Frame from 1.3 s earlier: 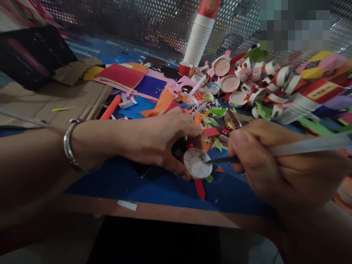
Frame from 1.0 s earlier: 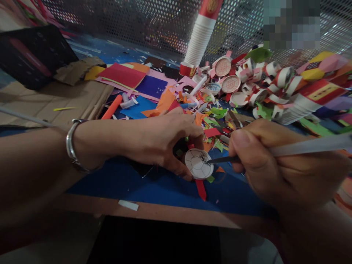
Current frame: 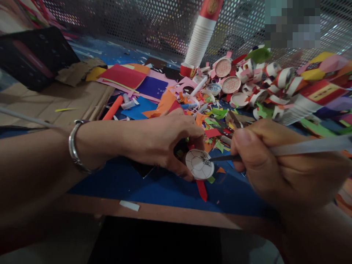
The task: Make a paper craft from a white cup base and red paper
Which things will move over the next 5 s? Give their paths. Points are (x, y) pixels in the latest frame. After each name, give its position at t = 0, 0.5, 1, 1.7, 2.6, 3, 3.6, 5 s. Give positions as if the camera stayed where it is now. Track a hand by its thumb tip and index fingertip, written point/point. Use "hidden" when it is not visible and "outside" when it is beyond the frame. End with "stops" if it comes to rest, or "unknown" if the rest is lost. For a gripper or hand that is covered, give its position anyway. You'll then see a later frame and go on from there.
black pen with clear barrel: (278, 150) (278, 150) (277, 157) (286, 192) (275, 186) (272, 187) (271, 192) (282, 201)
right hand: (235, 137)/(250, 164) (236, 135)/(248, 163) (232, 138)/(236, 163) (254, 173)/(243, 172) (250, 172)/(240, 166) (244, 173)/(236, 167) (242, 176)/(235, 168) (253, 177)/(238, 175)

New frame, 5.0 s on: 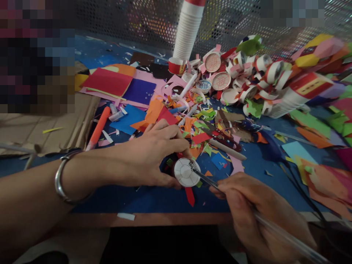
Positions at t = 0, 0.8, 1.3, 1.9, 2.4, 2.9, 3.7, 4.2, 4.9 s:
black pen with clear barrel: (250, 212) (247, 207) (246, 208) (245, 207) (250, 209) (250, 209) (256, 213) (257, 216) (255, 208)
right hand: (231, 189)/(218, 188) (223, 191)/(218, 188) (224, 190)/(216, 187) (223, 190)/(215, 185) (226, 190)/(216, 187) (228, 192)/(218, 190) (227, 196)/(216, 192) (228, 195)/(216, 195) (228, 187)/(218, 196)

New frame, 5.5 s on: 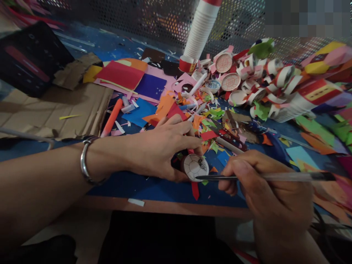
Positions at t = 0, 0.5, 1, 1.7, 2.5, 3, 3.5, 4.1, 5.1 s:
black pen with clear barrel: (261, 177) (251, 165) (251, 166) (251, 167) (248, 170) (253, 169) stops
right hand: (233, 159)/(224, 177) (227, 152)/(221, 172) (226, 151)/(220, 172) (226, 151)/(218, 172) (223, 153)/(216, 174) (229, 152)/(221, 172) (230, 151)/(223, 173) (229, 149)/(223, 173) (229, 147)/(224, 173)

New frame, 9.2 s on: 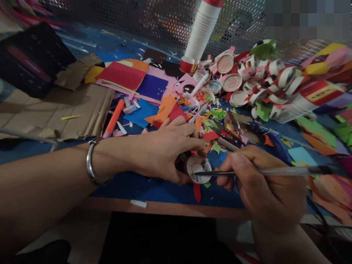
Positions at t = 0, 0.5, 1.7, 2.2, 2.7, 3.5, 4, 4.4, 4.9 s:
white cup base craft with red paper tabs: (199, 169) (199, 169) (199, 174) (199, 166) (195, 165) stops
black pen with clear barrel: (261, 172) (261, 173) (288, 188) (300, 198) (311, 183) (248, 163) (244, 171) stops
left hand: (189, 178)/(200, 162) (188, 178)/(204, 162) (200, 195)/(211, 155) (195, 176)/(223, 157) (185, 173)/(220, 149) (181, 172)/(206, 150) (181, 173)/(206, 153) (182, 173)/(204, 154) (181, 173)/(202, 154)
right hand: (231, 153)/(223, 173) (233, 154)/(224, 175) (262, 161)/(246, 180) (280, 175)/(263, 186) (269, 164)/(258, 173) (217, 159)/(217, 164) (220, 164)/(215, 166) stops

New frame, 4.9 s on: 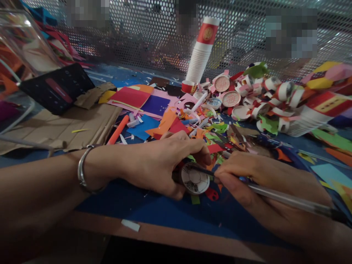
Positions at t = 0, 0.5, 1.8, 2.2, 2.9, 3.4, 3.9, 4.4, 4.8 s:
black pen with clear barrel: (252, 188) (250, 184) (253, 182) (259, 186) (257, 185) (254, 185) (248, 183) (251, 187) (249, 186)
right hand: (222, 175)/(218, 182) (223, 175)/(217, 180) (226, 171)/(220, 178) (231, 169)/(224, 178) (227, 170)/(222, 176) (227, 172)/(223, 178) (223, 174)/(217, 178) (222, 171)/(217, 180) (221, 174)/(215, 181)

